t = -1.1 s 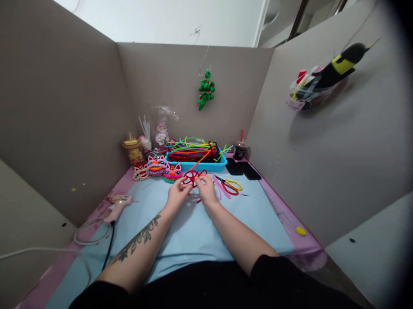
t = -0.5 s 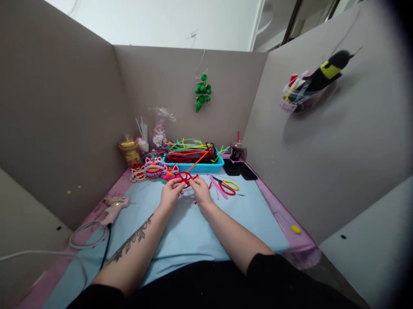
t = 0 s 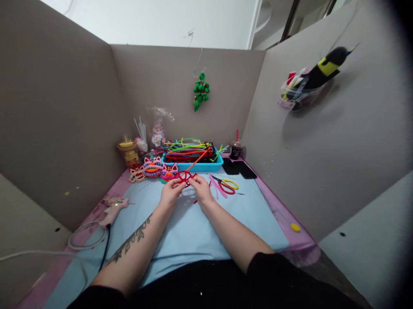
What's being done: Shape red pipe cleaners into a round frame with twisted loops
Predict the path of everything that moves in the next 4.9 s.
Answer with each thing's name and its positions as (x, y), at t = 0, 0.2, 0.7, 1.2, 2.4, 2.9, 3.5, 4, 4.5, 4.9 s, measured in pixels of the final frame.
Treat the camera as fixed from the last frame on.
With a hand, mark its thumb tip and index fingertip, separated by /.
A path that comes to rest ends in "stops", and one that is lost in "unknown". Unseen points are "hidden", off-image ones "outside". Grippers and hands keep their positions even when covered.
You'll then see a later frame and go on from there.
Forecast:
right hand: (191, 179)/(191, 183) (195, 176)/(195, 179) (193, 180)/(194, 181) (190, 183)/(189, 182) (183, 192)/(180, 187) (185, 188)/(185, 189) (175, 204)/(177, 206) (190, 183)/(188, 183) (188, 185)/(187, 186) (188, 185)/(184, 186)

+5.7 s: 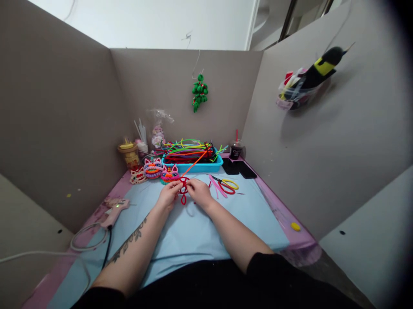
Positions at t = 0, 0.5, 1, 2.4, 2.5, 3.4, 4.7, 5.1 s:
red pipe cleaner wheel frame: (184, 186) (184, 186) (184, 183) (185, 182) (187, 182) (184, 180) (178, 175) (181, 179)
right hand: (188, 186)/(184, 186) (188, 185)/(184, 185) (186, 185)/(186, 186) (185, 186)/(186, 184) (193, 178)/(196, 178) (187, 182)/(188, 183) (186, 184)/(185, 183) (190, 183)/(190, 185)

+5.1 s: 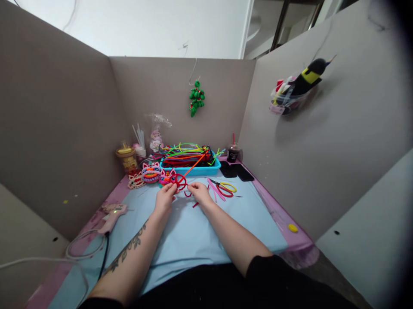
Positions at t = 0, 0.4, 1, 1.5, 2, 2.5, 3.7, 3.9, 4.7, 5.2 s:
red pipe cleaner wheel frame: (179, 183) (170, 180) (181, 186) (183, 188) (180, 185) stops
right hand: (188, 187)/(189, 189) (191, 190)/(190, 191) (190, 187)/(188, 187) (188, 190)/(187, 188) (187, 191)/(185, 189) (184, 193)/(180, 193) (186, 189)/(185, 191) stops

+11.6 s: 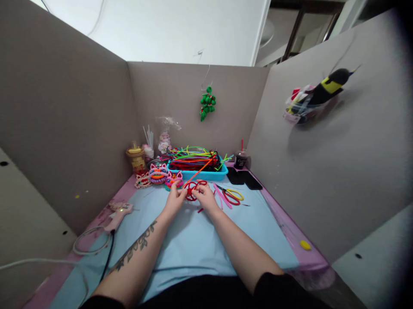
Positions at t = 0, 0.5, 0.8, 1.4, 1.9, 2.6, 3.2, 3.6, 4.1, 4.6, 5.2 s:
red pipe cleaner wheel frame: (191, 191) (193, 185) (190, 185) (186, 186) (183, 185) (188, 190) (185, 189) (188, 189) (189, 187) (186, 188) (189, 189)
left hand: (187, 190)/(182, 181) (191, 192)/(186, 184) (188, 189)/(184, 184) (182, 187)/(179, 185) (181, 186)/(178, 186) (184, 188)/(182, 187) (181, 186)/(179, 186) (184, 187)/(183, 189) (185, 187)/(183, 190) (185, 188)/(181, 188) (189, 189)/(185, 189)
right hand: (193, 191)/(195, 193) (196, 188)/(196, 190) (193, 191)/(192, 190) (195, 190)/(195, 190) (197, 190)/(196, 188) (191, 192)/(192, 195) (189, 196)/(187, 193) (188, 196)/(187, 194) (193, 194)/(189, 192) (186, 203)/(183, 203) (193, 191)/(190, 191)

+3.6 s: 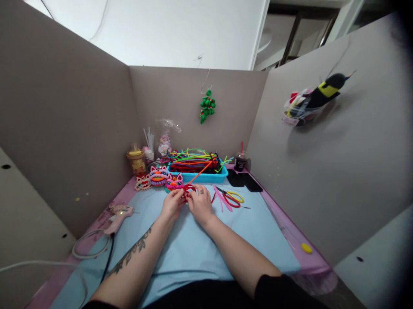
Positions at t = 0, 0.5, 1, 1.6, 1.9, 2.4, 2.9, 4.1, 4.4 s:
right hand: (189, 198)/(187, 196) (193, 196)/(189, 194) (186, 205)/(183, 206) (193, 193)/(190, 193) (194, 194)/(191, 194) (192, 195)/(190, 195) (194, 194)/(192, 196) (185, 203)/(184, 204) (191, 196)/(188, 194)

